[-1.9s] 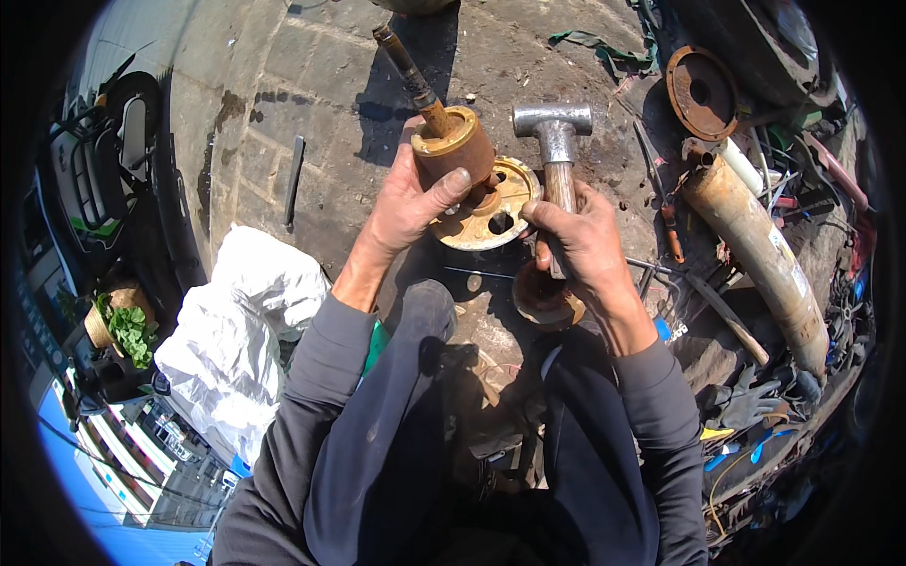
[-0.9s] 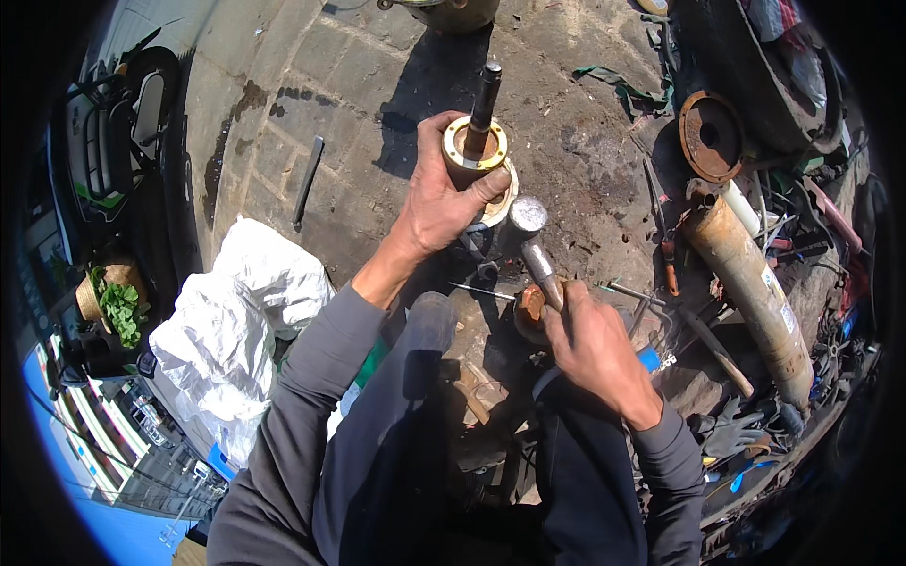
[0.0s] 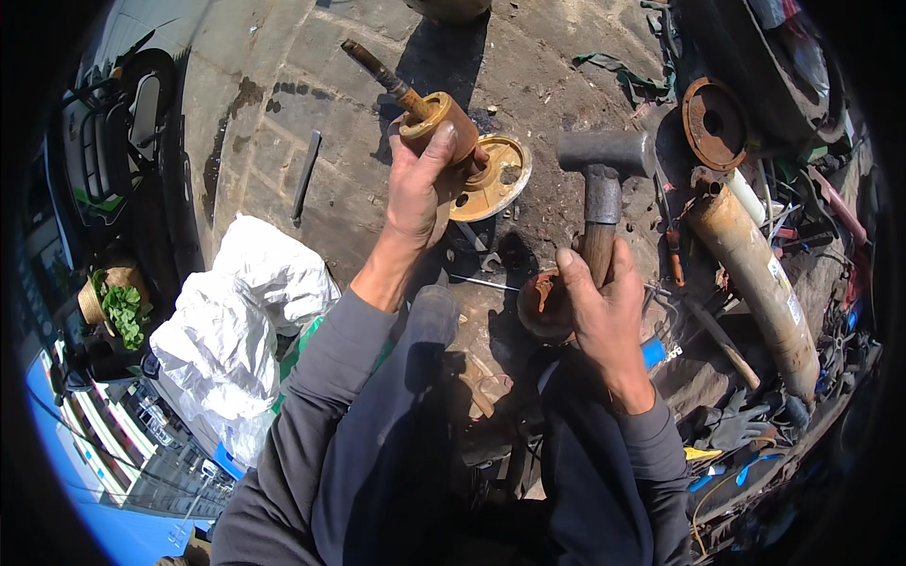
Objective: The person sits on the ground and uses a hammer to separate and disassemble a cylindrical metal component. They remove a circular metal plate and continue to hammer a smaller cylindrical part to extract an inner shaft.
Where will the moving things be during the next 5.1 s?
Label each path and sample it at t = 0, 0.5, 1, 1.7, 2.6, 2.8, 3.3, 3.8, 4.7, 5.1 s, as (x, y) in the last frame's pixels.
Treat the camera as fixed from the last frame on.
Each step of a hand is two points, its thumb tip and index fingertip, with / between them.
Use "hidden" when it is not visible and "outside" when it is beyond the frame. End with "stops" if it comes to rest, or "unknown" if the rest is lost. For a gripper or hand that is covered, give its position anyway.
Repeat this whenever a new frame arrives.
rusty motor rotor with shaft and round end plate: (444, 134) (483, 157) (461, 158) (448, 151) (460, 154) (474, 161) (468, 164) (463, 151) (452, 151) (483, 162)
steel hammer with wooden handle: (603, 198) (589, 168) (590, 209) (593, 253) (582, 184) (576, 178) (578, 189) (617, 263) (600, 189) (574, 182)
left hand: (443, 126)/(448, 116) (485, 176)/(486, 137) (477, 163)/(462, 135) (479, 163)/(444, 129) (466, 153)/(467, 133) (478, 164)/(477, 137) (477, 163)/(474, 136) (493, 153)/(465, 130) (461, 138)/(460, 135) (486, 165)/(485, 138)
right hand: (561, 259)/(582, 256) (562, 204)/(565, 208) (576, 262)/(589, 260) (582, 318)/(601, 303) (538, 236)/(560, 230) (533, 225)/(551, 220) (556, 231)/(565, 229) (582, 314)/(603, 289) (564, 253)/(583, 250) (541, 220)/(549, 223)

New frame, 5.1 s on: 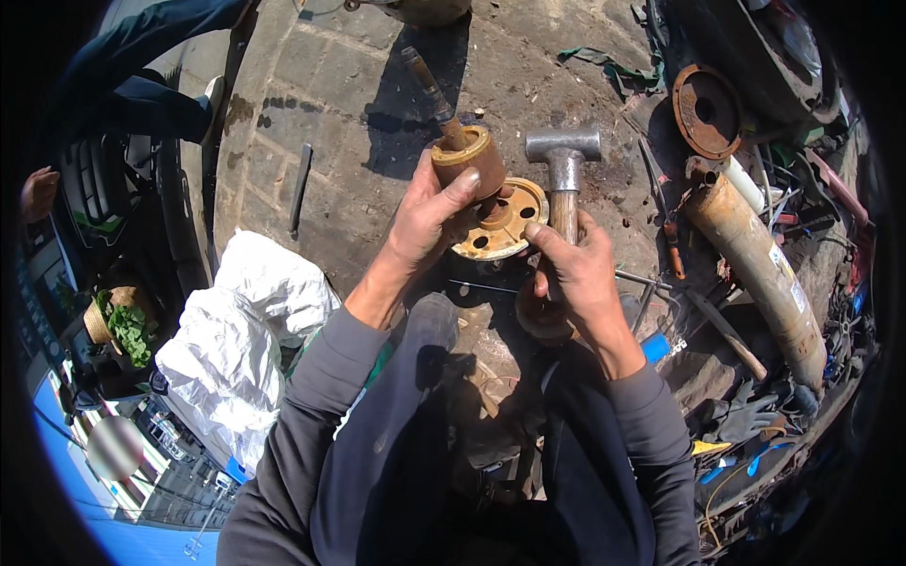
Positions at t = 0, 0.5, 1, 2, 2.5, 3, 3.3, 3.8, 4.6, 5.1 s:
rusty motor rotor with shaft and round end plate: (470, 167) (471, 166) (462, 159) (433, 159) (481, 204) (480, 225) (474, 217) (460, 181) (439, 160) (444, 152)
steel hammer with wooden handle: (563, 181) (569, 189) (710, 273) (583, 198) (568, 195) (578, 209) (575, 205) (595, 254) (558, 261) (543, 245)
left hand: (472, 170)/(472, 142) (490, 173)/(471, 142) (490, 161)/(454, 134) (454, 160)/(435, 142) (495, 229)/(484, 178) (504, 249)/(499, 209) (500, 236)/(488, 196) (484, 193)/(469, 172) (476, 165)/(445, 138) (465, 156)/(443, 130)
right hand: (532, 222)/(541, 224) (552, 231)/(556, 236) (607, 328)/(631, 287) (555, 259)/(573, 263) (546, 248)/(550, 241) (559, 246)/(559, 254) (561, 249)/(563, 254) (583, 305)/(603, 286) (554, 296)/(575, 292) (548, 291)/(570, 284)

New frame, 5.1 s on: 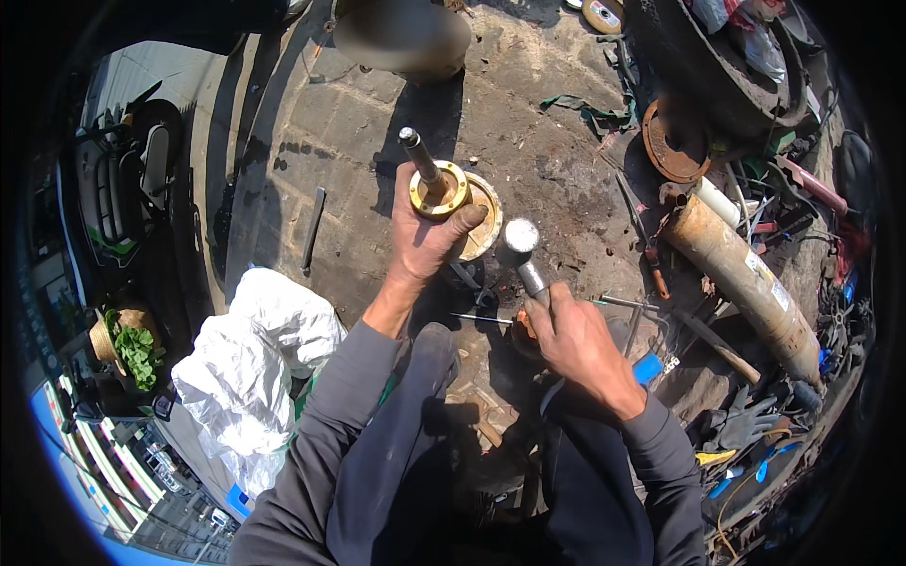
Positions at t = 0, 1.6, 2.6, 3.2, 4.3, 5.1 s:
rusty motor rotor with shaft and round end plate: (443, 195) (455, 215) (448, 215) (452, 208) (443, 201) (417, 194)
steel hammer with wooden handle: (529, 272) (556, 283) (536, 295) (551, 224) (591, 281) (573, 273)
left hand: (460, 198)/(442, 177) (485, 234)/(462, 197) (481, 232)/(450, 194) (470, 221)/(467, 199) (483, 209)/(449, 182) (442, 191)/(433, 183)
right hand: (535, 311)/(555, 304) (552, 313)/(560, 315) (541, 329)/(557, 320) (515, 266)/(532, 267) (576, 320)/(589, 300) (547, 317)/(562, 308)

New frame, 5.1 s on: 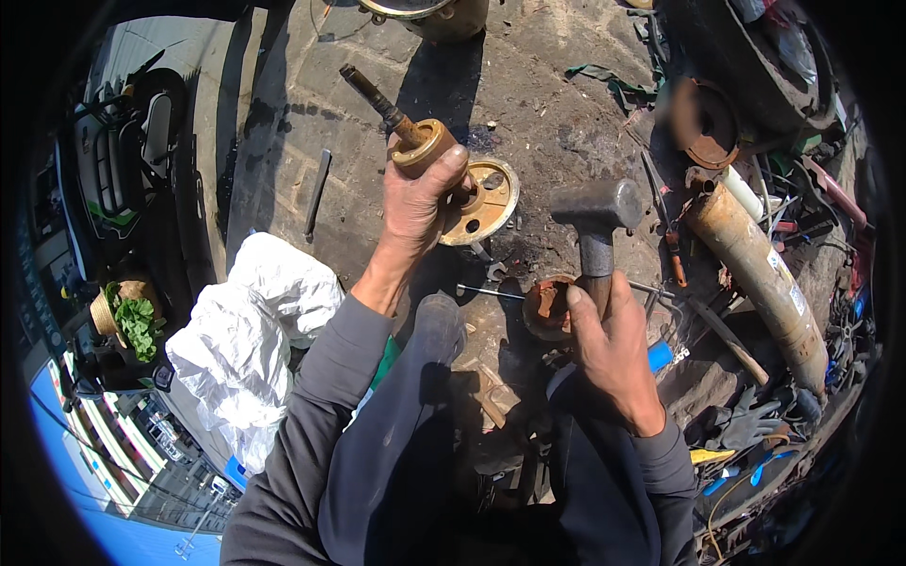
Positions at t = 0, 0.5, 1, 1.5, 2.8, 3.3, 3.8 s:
rusty motor rotor with shaft and round end plate: (430, 156) (483, 182) (477, 181) (472, 165) (482, 183) (464, 174) (475, 169)
steel hammer with wooden handle: (596, 252) (578, 194) (582, 208) (624, 273) (583, 196) (586, 211) (547, 256)
left hand: (458, 153)/(448, 145) (485, 197)/(488, 158) (492, 189)/(483, 165) (501, 176)/(475, 146) (490, 191)/(496, 167) (483, 182)/(474, 158) (494, 183)/(472, 147)
right hand: (566, 298)/(581, 289) (550, 231)/(554, 232) (564, 240)/(568, 248) (600, 314)/(614, 282) (553, 233)/(558, 232) (568, 251)/(578, 256) (559, 301)/(578, 292)

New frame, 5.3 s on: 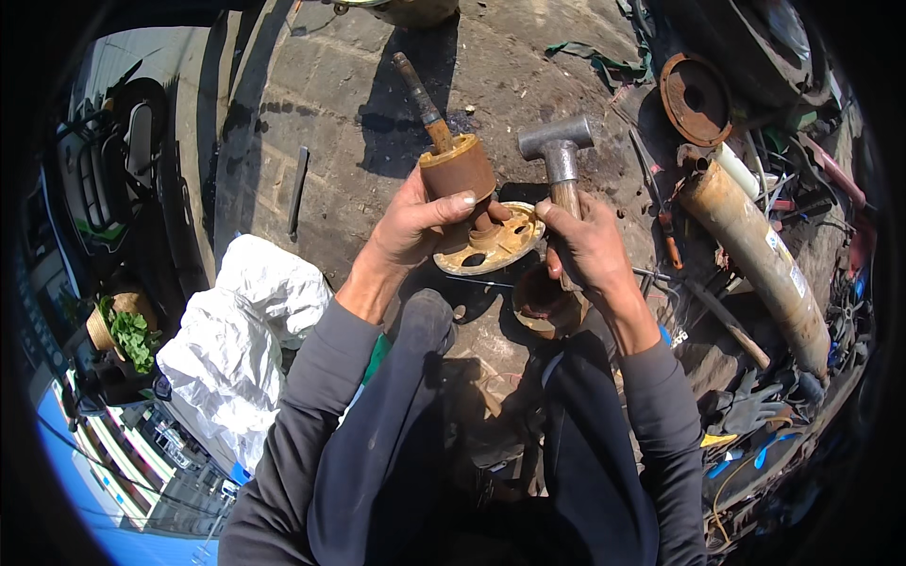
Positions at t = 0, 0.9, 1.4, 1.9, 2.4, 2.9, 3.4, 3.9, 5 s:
rusty motor rotor with shaft and round end plate: (459, 174) (413, 142) (408, 140) (464, 167) (442, 157) (445, 144) (426, 143) (467, 153) (419, 137)
steel hammer with wooden handle: (562, 171) (703, 235) (588, 235) (569, 176) (576, 191) (546, 250) (562, 255) (578, 169) (648, 233)
left hand: (471, 196)/(474, 160) (445, 146)/(417, 125) (433, 138)/(429, 130) (473, 184)/(466, 141) (465, 167)/(456, 139) (480, 160)/(449, 122) (458, 145)/(439, 122) (473, 172)/(484, 141) (458, 156)/(430, 118)
right hand: (542, 206)/(547, 214) (643, 316)/(662, 280) (565, 290)/(583, 281) (537, 217)/(544, 216) (565, 237)/(578, 239) (551, 303)/(565, 283) (548, 303)/(567, 284) (548, 206)/(549, 210) (617, 317)/(633, 291)

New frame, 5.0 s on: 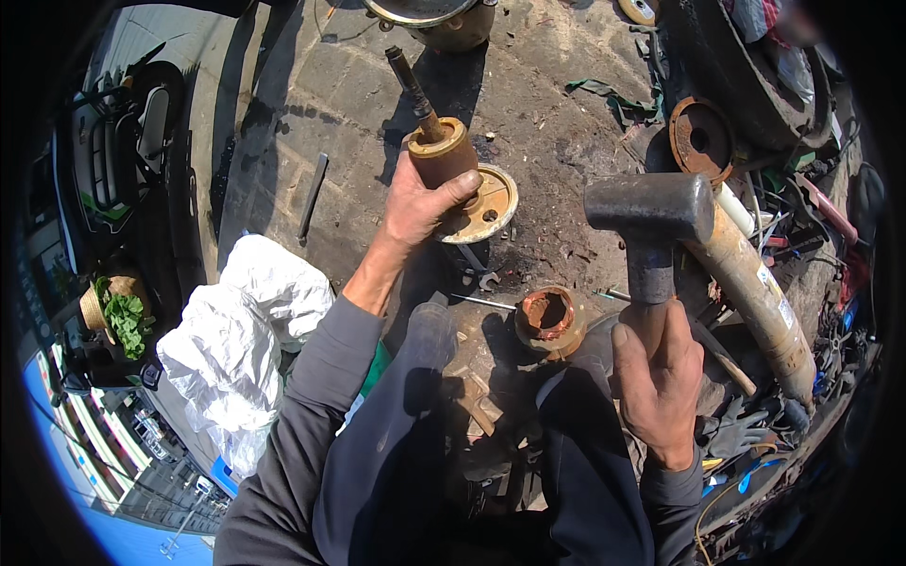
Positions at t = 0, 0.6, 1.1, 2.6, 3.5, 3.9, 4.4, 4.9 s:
rusty motor rotor with shaft and round end plate: (444, 158) (460, 167) (481, 192) (455, 164) (467, 176) (454, 154) (453, 155) (494, 192)
steel hammer with wooden handle: (650, 265) (605, 215) (583, 200) (590, 216) (725, 247) (637, 246) (599, 253) (586, 200)
left hand: (481, 181)/(455, 141) (488, 175)/(484, 160) (496, 219)/(498, 186) (469, 161)/(460, 142) (479, 176)/(471, 153) (477, 164)/(460, 136) (472, 158)/(465, 140) (509, 213)/(510, 176)
right hand: (618, 339)/(633, 316) (561, 269)/(579, 262) (563, 236)/(561, 239) (557, 269)/(575, 268) (641, 312)/(659, 284) (612, 324)/(630, 306) (574, 302)/(590, 295) (568, 235)/(566, 242)

